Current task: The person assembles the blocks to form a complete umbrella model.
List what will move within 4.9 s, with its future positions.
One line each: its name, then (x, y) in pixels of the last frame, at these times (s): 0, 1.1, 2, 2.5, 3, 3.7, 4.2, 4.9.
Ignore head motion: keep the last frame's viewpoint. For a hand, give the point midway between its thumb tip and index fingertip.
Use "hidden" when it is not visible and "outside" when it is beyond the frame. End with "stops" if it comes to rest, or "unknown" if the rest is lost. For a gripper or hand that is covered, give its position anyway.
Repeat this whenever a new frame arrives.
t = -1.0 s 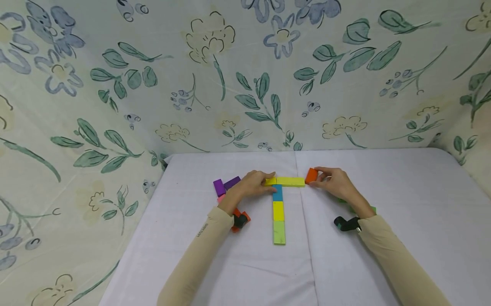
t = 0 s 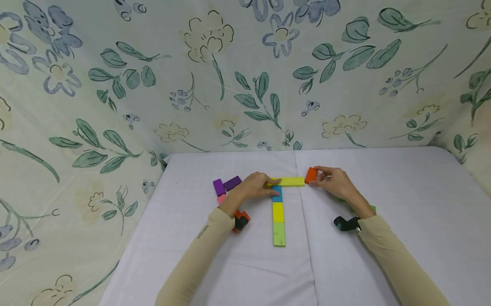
green block: (341, 200) (341, 200) (349, 196) (346, 192) (341, 178) (303, 161) stops
right hand: (318, 176) (322, 176) (349, 194) (352, 193) (348, 179) (309, 162) stops

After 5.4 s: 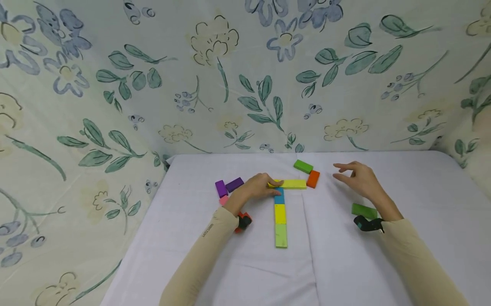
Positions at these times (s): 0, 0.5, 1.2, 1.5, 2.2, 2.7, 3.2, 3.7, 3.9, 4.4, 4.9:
green block: (364, 211) (364, 211) (359, 209) (358, 208) (327, 172) (293, 157) (286, 158) stops
right hand: (339, 171) (362, 199) (368, 212) (367, 211) (334, 173) (300, 157) (292, 157) stops

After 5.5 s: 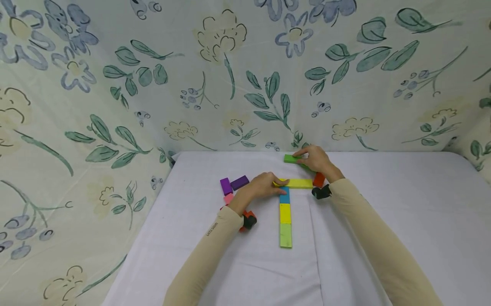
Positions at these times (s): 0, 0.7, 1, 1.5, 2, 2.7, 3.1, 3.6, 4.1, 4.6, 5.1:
dark purple block: (239, 182) (239, 182) (239, 182) (239, 182) (239, 182) (241, 183) (240, 182) (257, 162) (272, 159) stops
left hand: (292, 189) (292, 188) (292, 188) (292, 188) (284, 176) (244, 183) (243, 184) (258, 166) (274, 161) stops
right hand: (300, 159) (323, 167) stops

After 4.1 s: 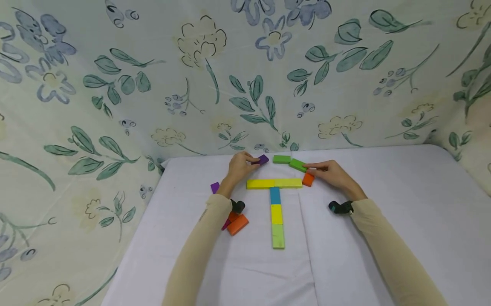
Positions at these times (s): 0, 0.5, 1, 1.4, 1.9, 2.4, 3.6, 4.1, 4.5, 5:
left hand: (263, 163) (266, 164) (265, 163) (267, 163) (266, 162) (264, 163) (221, 185) (219, 189) (221, 189) (221, 186)

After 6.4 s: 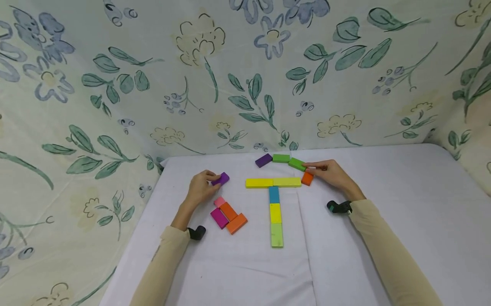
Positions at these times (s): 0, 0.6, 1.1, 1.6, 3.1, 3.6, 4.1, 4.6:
bright purple block: (221, 180) (248, 169) stops
left hand: (224, 181) (251, 169) (254, 169) (255, 169) (219, 201) (227, 204) stops

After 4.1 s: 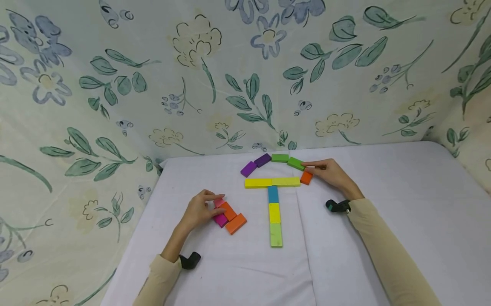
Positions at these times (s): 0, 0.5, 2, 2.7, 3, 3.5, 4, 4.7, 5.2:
orange block: (228, 211) (227, 210) (226, 207) (226, 206) (225, 206) (224, 204) (231, 186) (239, 182) (239, 182)
left hand: (227, 204) (230, 206) (221, 202) (230, 208) (229, 207) (229, 205) (235, 187) (244, 181) (243, 181)

